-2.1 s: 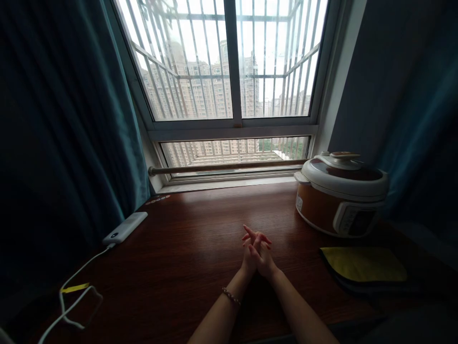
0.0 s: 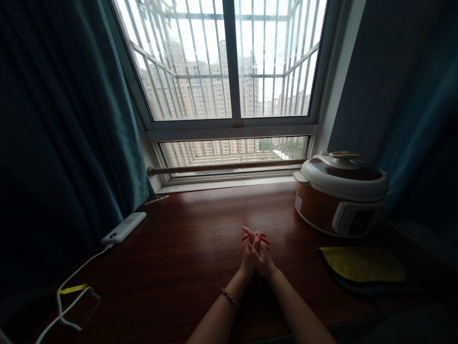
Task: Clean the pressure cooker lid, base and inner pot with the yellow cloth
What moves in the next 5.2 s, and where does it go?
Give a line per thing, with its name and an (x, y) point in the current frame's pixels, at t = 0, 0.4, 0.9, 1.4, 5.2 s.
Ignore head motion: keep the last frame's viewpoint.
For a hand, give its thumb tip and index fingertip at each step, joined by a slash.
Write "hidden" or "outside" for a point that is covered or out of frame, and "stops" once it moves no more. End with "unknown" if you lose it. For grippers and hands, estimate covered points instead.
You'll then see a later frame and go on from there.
white and brown pressure cooker: (340, 196) (340, 196) (340, 196) (340, 196) (213, 202)
yellow cloth with gray edge: (364, 267) (364, 267) (277, 271) (244, 279) (168, 295)
left hand: (260, 234)/(266, 235) (253, 230)/(253, 224) (279, 262)/(283, 250) (266, 303)/(268, 284) unknown
right hand: (249, 245)/(246, 227) (301, 242)/(307, 235) (300, 282)/(293, 268) (308, 297)/(304, 282) (262, 163)/(261, 164)

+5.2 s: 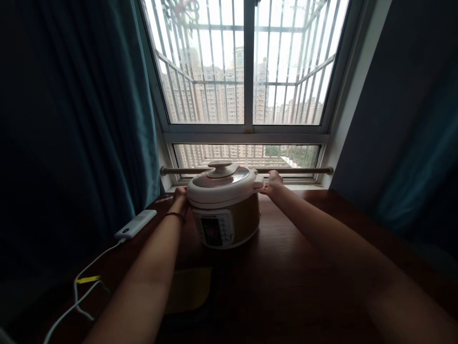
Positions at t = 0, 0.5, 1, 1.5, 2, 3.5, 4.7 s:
white and brown pressure cooker: (224, 207) (172, 218) stops
yellow cloth with gray edge: (180, 291) (180, 291) (180, 291) (170, 300) (151, 297) stops
right hand: (274, 172)/(272, 173) (224, 177)/(223, 181) (264, 236)/(263, 237) (309, 304)/(312, 283) (309, 303)/(309, 289) (270, 251)/(266, 237) (266, 253)/(264, 237)

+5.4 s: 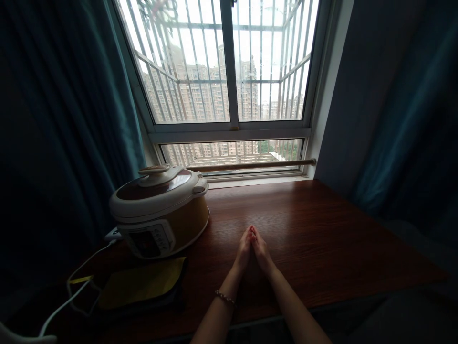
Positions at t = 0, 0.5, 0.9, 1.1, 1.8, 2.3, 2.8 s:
yellow cloth with gray edge: (142, 286) (142, 286) (142, 286) (142, 286) (142, 286) (142, 286) (228, 276)
left hand: (251, 234)/(253, 225) (250, 233)/(253, 226) (251, 233)/(253, 226) (251, 233)/(253, 226) (244, 238)/(244, 231) (188, 291)/(184, 285) (253, 295)/(249, 269)
right hand: (253, 237)/(252, 225) (253, 237)/(252, 225) (253, 236)/(252, 225) (252, 237)/(251, 225) (252, 238)/(250, 226) (248, 242)/(246, 230) (263, 232)/(260, 227)

